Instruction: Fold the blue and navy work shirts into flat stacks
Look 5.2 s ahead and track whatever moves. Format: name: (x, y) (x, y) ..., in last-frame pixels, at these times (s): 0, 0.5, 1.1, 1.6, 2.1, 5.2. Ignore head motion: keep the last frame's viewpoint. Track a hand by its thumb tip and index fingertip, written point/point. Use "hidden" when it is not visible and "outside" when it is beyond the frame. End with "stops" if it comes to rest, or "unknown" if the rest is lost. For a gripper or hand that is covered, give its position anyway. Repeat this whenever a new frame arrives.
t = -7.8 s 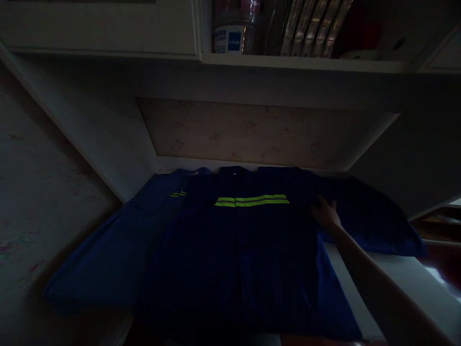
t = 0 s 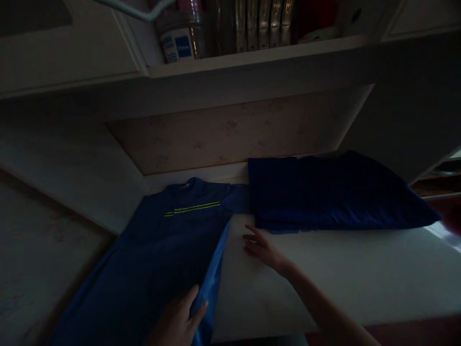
lighter blue work shirt with thin yellow stripes: (158, 269) (154, 273) (234, 263) (229, 266) (228, 262) hidden
right hand: (245, 241)/(244, 227) (223, 190)/(224, 174) (294, 204)/(301, 192) (298, 207)/(303, 198) (289, 192)/(289, 184) unknown

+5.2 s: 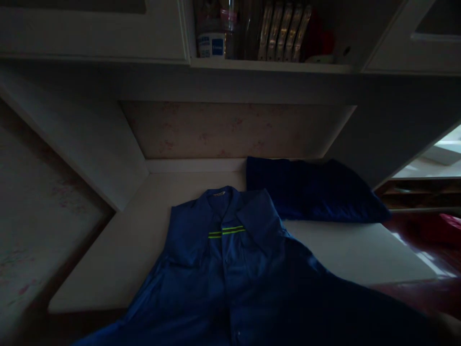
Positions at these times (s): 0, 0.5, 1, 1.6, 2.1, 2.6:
lighter blue work shirt with thin yellow stripes: hidden (221, 228) (220, 228) (274, 174) (312, 186) (312, 186)

